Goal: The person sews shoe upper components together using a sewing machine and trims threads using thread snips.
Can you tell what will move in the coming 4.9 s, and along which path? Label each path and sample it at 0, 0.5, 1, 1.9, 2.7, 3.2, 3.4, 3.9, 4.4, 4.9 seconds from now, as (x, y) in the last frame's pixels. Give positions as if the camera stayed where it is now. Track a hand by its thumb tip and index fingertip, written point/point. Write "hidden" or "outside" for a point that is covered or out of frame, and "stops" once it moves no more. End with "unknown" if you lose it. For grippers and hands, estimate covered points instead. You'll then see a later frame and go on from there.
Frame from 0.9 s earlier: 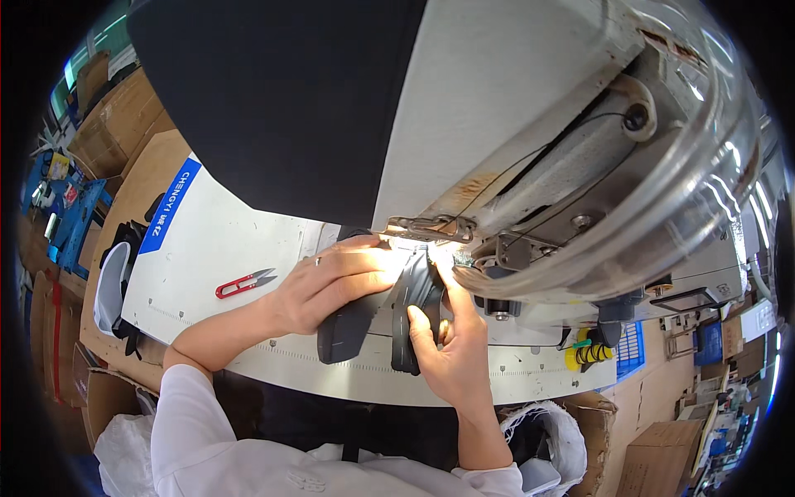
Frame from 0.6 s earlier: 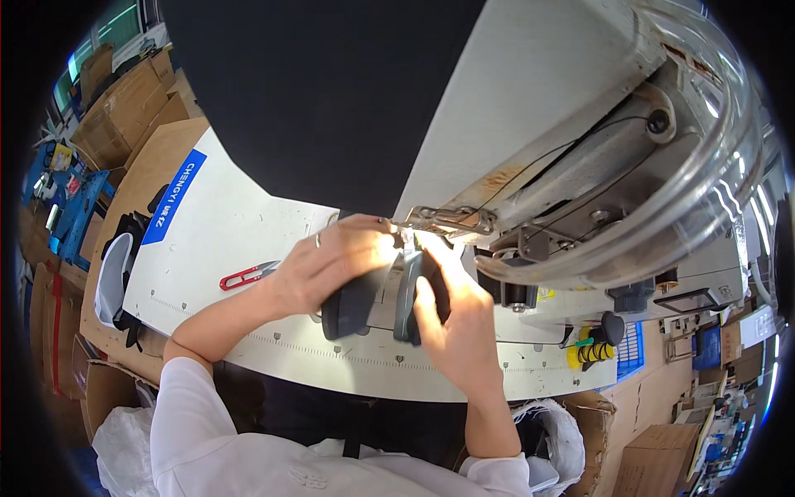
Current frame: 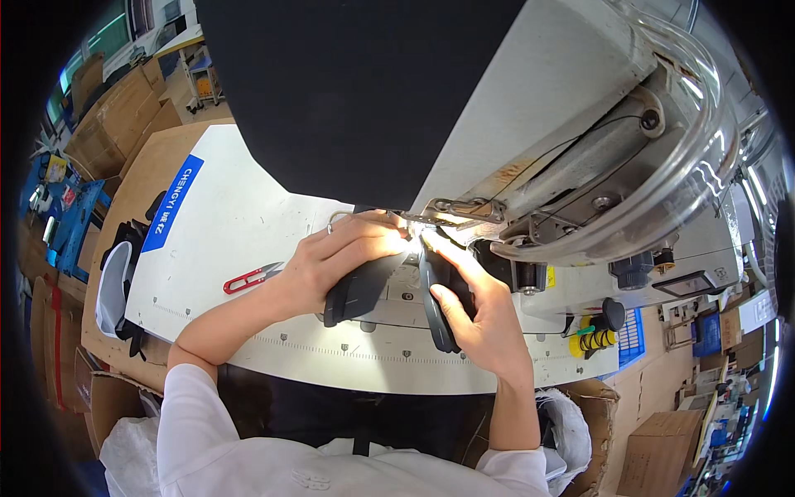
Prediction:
black shoe upper: (391, 276) (391, 288) (395, 295) (394, 294) (398, 277) (395, 268) (400, 260) (401, 253) (406, 246) (394, 233)
left hand: (381, 283)/(396, 246) (379, 286)/(394, 255) (379, 284)/(397, 257) (379, 286)/(398, 262) (379, 296)/(395, 258) (376, 282)/(399, 254) (358, 278)/(393, 267) (362, 263)/(397, 251) (367, 250)/(390, 249) (373, 270)/(386, 260)
right hand: (438, 289)/(444, 280) (416, 289)/(423, 240) (417, 300)/(430, 254) (421, 305)/(432, 261) (415, 286)/(432, 243) (425, 279)/(438, 246) (425, 276)/(442, 241) (426, 266)/(437, 239) (430, 265)/(438, 241) (434, 274)/(441, 267)

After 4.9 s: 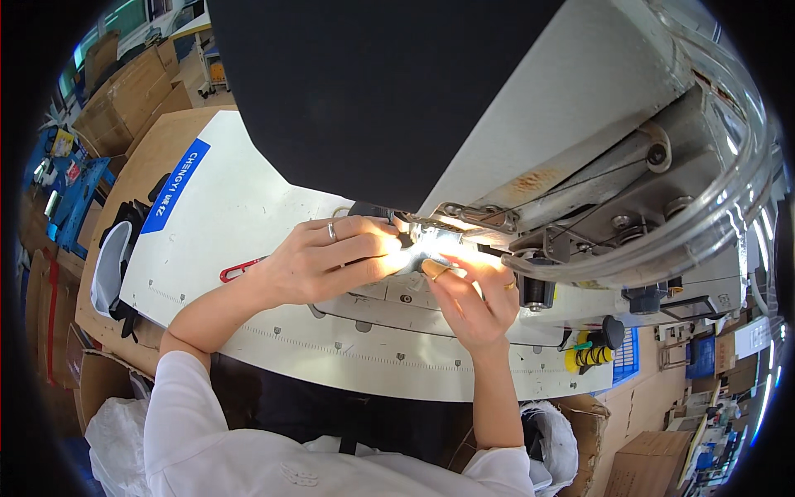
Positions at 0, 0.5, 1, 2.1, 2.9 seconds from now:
black shoe upper: (397, 234) (395, 223) (399, 218) (306, 323) (362, 302)
left hand: (373, 270)/(387, 261) (376, 260)/(389, 257) (369, 241)/(386, 236) (282, 323)/(277, 291) (364, 264)/(340, 223)
right hand: (435, 278)/(442, 272) (430, 276)/(431, 273) (432, 267)/(443, 259) (413, 308)/(402, 299) (426, 276)/(444, 267)

